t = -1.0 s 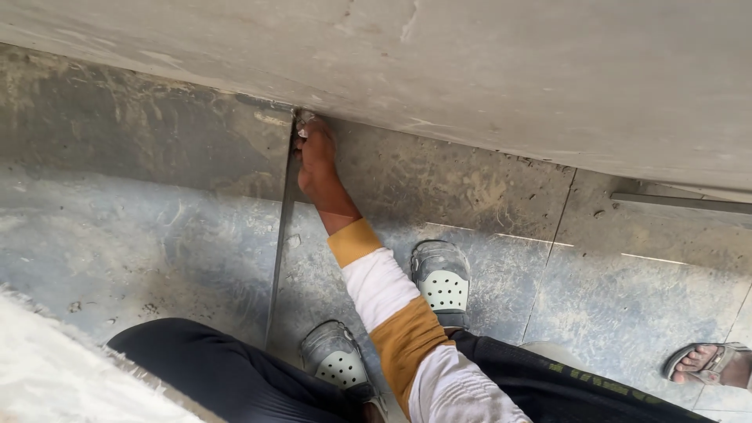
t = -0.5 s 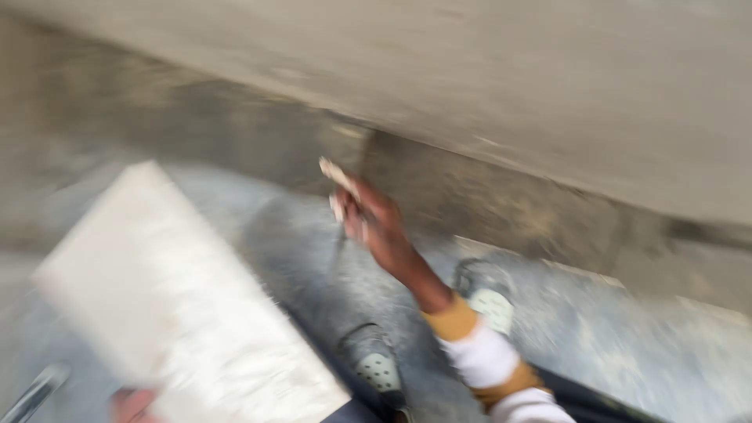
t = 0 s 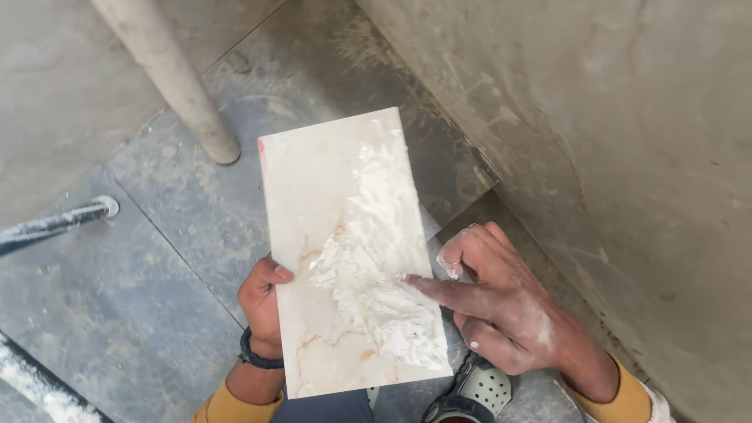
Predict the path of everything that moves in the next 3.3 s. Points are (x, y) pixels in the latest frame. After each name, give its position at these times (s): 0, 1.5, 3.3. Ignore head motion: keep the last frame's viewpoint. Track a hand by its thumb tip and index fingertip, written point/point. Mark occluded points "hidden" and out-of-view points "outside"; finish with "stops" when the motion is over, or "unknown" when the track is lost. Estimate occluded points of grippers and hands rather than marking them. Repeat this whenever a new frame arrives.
beige marble-patterned tile with white putty: (350, 253) (352, 261) (263, 238)
left hand: (279, 270)/(321, 230) (281, 276)/(317, 239) (152, 284)/(165, 266)
right hand: (470, 331)/(416, 280) (487, 294)/(462, 259) (492, 179)/(487, 172)

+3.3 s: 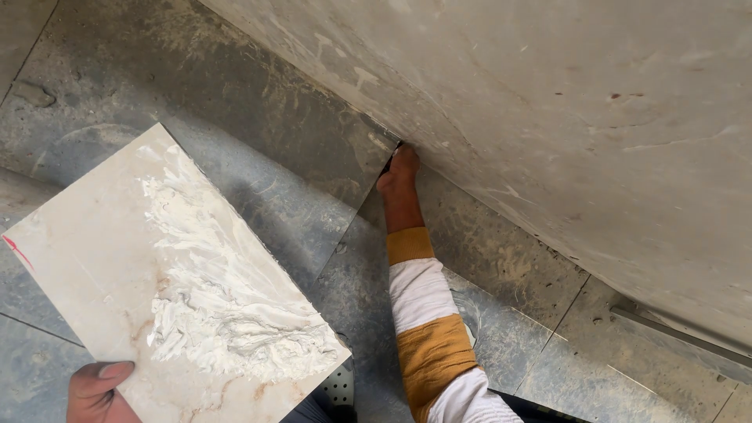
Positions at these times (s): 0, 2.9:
beige marble-patterned tile with white putty: (172, 294) (180, 276)
left hand: (38, 410)/(52, 379) (144, 377)/(148, 371)
right hand: (400, 144)/(393, 138) (414, 156)/(416, 154)

